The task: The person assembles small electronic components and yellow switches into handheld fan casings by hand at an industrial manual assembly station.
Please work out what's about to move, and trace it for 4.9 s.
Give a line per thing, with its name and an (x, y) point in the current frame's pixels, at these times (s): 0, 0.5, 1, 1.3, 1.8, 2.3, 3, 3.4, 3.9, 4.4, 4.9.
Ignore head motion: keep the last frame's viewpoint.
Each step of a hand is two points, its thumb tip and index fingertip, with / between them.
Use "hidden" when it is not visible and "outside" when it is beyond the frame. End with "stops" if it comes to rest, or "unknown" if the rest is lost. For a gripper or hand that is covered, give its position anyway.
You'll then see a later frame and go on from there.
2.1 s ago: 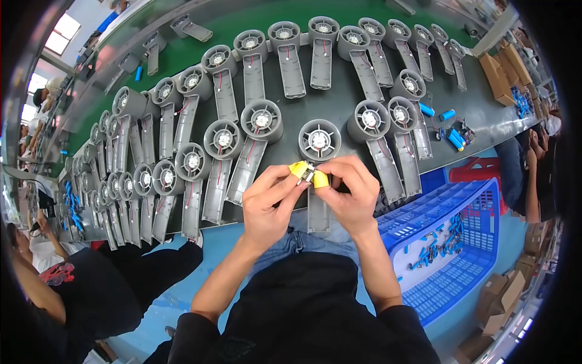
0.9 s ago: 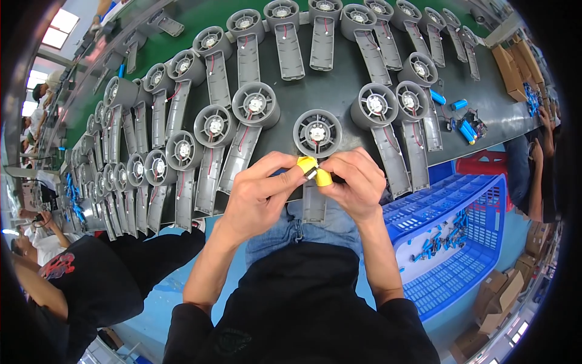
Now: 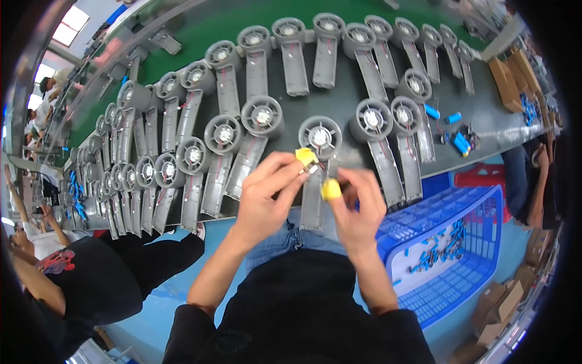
gray fan casing: (317, 162) (250, 4) (192, 20) stops
gray fan casing: hidden (105, 87) (105, 87) (105, 87) (75, 99) (288, 136) (322, 154) stops
blue battery with circuit board: (311, 167) (234, 13) (182, 40) stops
blue battery with circuit board: hidden hidden hidden hidden (433, 127) (436, 128) (349, 219) (290, 177) (308, 170) (301, 170) (304, 186)
left hand: (303, 177)/(303, 166) (233, 6)/(239, 7) (119, 57)/(117, 58) (109, 107)/(106, 98) (77, 106)/(69, 96) (296, 196)/(274, 155) (327, 225)/(330, 185) (291, 186)/(295, 170) (315, 176)/(314, 171) (308, 167)/(307, 161) (304, 179)/(303, 163)
right hand: (325, 191)/(333, 177) (290, 23)/(289, 21) (256, 16)/(261, 17) (326, 8)/(322, 7) (492, 125)/(488, 121) (446, 150)/(448, 132) (355, 240)/(368, 192) (347, 192)/(339, 176) (333, 180)/(327, 161) (322, 172)/(320, 160) (321, 171)/(323, 159)

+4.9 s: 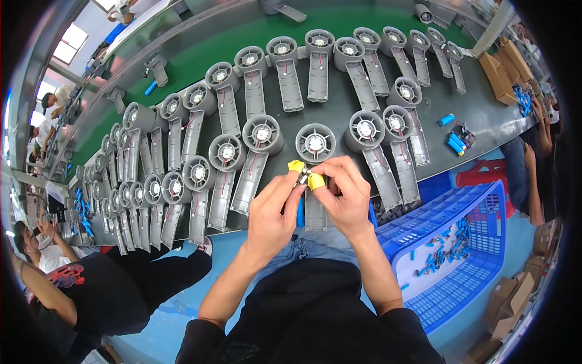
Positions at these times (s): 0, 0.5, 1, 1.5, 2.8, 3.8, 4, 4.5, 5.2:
gray fan casing: (316, 164) (316, 164) (316, 164) (316, 164) (232, 63) (154, 63) stops
gray fan casing: (115, 98) (115, 98) (115, 98) (115, 98) (115, 98) (115, 98) (92, 81) (67, 50) (315, 153)
blue battery with circuit board: (301, 196) (303, 197) (302, 199) (299, 205) (230, 113) (147, 87) stops
blue battery with circuit board: (447, 119) (447, 119) (447, 119) (447, 119) (447, 119) (447, 119) (447, 119) (447, 119) (430, 166)
left hand: (301, 190)/(298, 174) (301, 190)/(299, 174) (301, 189)/(302, 177) (299, 193)/(306, 181) (223, 70)/(234, 59) (101, 137)/(93, 132) (106, 120)/(97, 110) (76, 136)/(68, 126) (322, 209)/(304, 183)
right hand: (316, 180)/(317, 169) (317, 182)/(318, 171) (315, 185)/(320, 173) (318, 184)/(321, 176) (281, 100)/(281, 87) (333, 35)/(329, 36) (444, 71)/(436, 67) (473, 139)/(477, 130) (466, 154)/(465, 133)

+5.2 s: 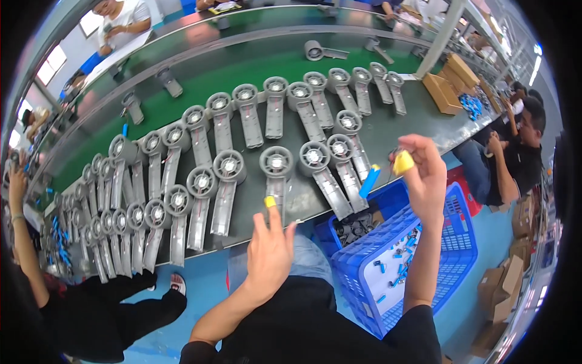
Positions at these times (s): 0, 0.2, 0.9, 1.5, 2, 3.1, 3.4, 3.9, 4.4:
gray fan casing: (276, 179) (281, 182) (281, 182) (281, 182) (281, 182) (281, 182) (281, 182) (279, 186) (194, 86)
blue battery with circuit board: (373, 177) (311, 222) (277, 200) (267, 213) (269, 215) (266, 222) (265, 223) (263, 218) (173, 115)
left hand: (286, 226)/(268, 206) (280, 238)/(270, 207) (279, 201)/(278, 194) (266, 205)/(260, 187) (269, 205)/(267, 194) (267, 210)/(273, 199) (265, 212)/(273, 198) (262, 203)/(265, 192) (180, 82)/(190, 83)
right hand: (401, 160)/(398, 144) (310, 231)/(314, 210) (298, 208)/(294, 196) (282, 201)/(281, 189) (283, 202)/(283, 191) (282, 204)/(285, 196) (282, 204)/(284, 198) (289, 218)/(294, 201) (223, 98)/(230, 94)

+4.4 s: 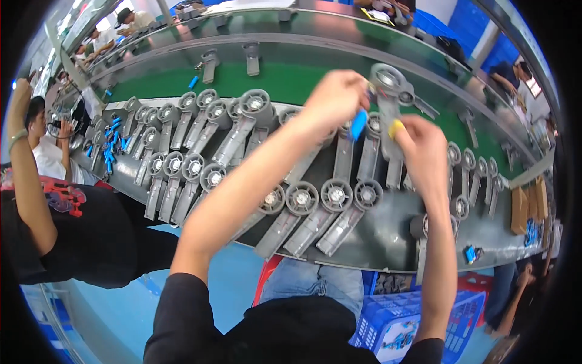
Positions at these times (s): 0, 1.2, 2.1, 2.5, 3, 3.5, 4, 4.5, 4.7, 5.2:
gray fan casing: (388, 105) (323, 99) stops
gray fan casing: (252, 57) (244, 38) (384, 242) stops
blue battery with circuit board: (360, 120) (305, 111) stops
blue battery with circuit board: hidden (470, 262) (482, 237) (478, 255) (396, 250) (369, 252) (365, 247) (358, 250) (368, 247) (369, 256)
left hand: (365, 84)/(369, 90) (245, 27)/(241, 8) (389, 241)/(397, 211) (409, 235)/(416, 216) (396, 240)/(402, 224) (372, 264)/(373, 257) (364, 253)/(372, 242) (362, 247)/(368, 231) (365, 247)/(371, 236) (365, 248)/(376, 238)
right hand: (397, 129)/(398, 126) (492, 244)/(492, 245) (491, 241)/(498, 232) (496, 250)/(497, 235) (413, 255)/(421, 224) (387, 265)/(388, 253) (375, 254)/(380, 246) (373, 253)/(380, 245) (373, 252)/(381, 245) (378, 250)/(384, 243)

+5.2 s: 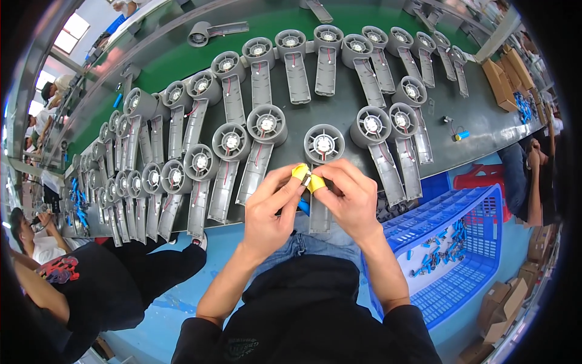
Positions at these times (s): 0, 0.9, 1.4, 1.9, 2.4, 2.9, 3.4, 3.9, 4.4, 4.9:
gray fan casing: (323, 164) (323, 164) (322, 156) (222, 13) (195, 27) stops
gray fan casing: (213, 32) (213, 32) (213, 32) (213, 32) (181, 52) (184, 63) (321, 173) (325, 166) stops
blue battery with circuit board: (304, 194) (303, 202) (306, 171) (148, 39) (160, 71) stops
blue battery with circuit board: (460, 135) (460, 135) (460, 135) (460, 135) (460, 135) (460, 135) (456, 128) (387, 198) (301, 191) (309, 180)
left hand: (298, 187)/(303, 170) (300, 194)/(307, 181) (304, 183)/(307, 168) (218, 17)/(224, 19) (175, 51)/(161, 60) (169, 40)/(152, 12) (337, 165)/(329, 127) (362, 192)/(358, 117) (319, 203)/(318, 192) (303, 187)/(306, 172)
right hand: (319, 182)/(319, 171) (315, 190)/(322, 176) (324, 205)/(326, 186) (253, 23)/(255, 28) (259, 31)/(266, 25) (472, 95)/(471, 94) (454, 128)/(452, 113) (399, 165)/(399, 139) (348, 198)/(343, 184) (325, 189)/(319, 176)

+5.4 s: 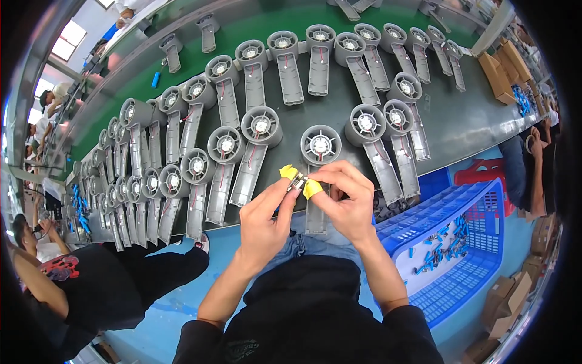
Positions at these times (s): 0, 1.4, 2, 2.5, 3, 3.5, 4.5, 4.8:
gray fan casing: (320, 167) (320, 167) (320, 167) (339, 103) (218, 39) (197, 50) hidden hidden
blue battery with circuit board: (297, 183) (303, 191) (305, 184) (309, 106) (191, 59) (175, 71) hidden hidden
bunch of blue batteries with boards: hidden hidden hidden hidden hidden hidden (427, 252) (421, 238)
left hand: (295, 194)/(291, 180) (298, 192)/(301, 180) (301, 184)/(305, 172) (282, 119)/(296, 110) (191, 45)/(192, 47) (158, 60)/(145, 49) (450, 250)/(453, 232) (452, 215)/(453, 196)
right hand: (314, 191)/(311, 177) (313, 191)/(320, 175) (317, 186)/(321, 173) (353, 152)/(348, 134) (217, 39)/(221, 42) outside (423, 248)/(424, 262) (424, 241)/(418, 246)

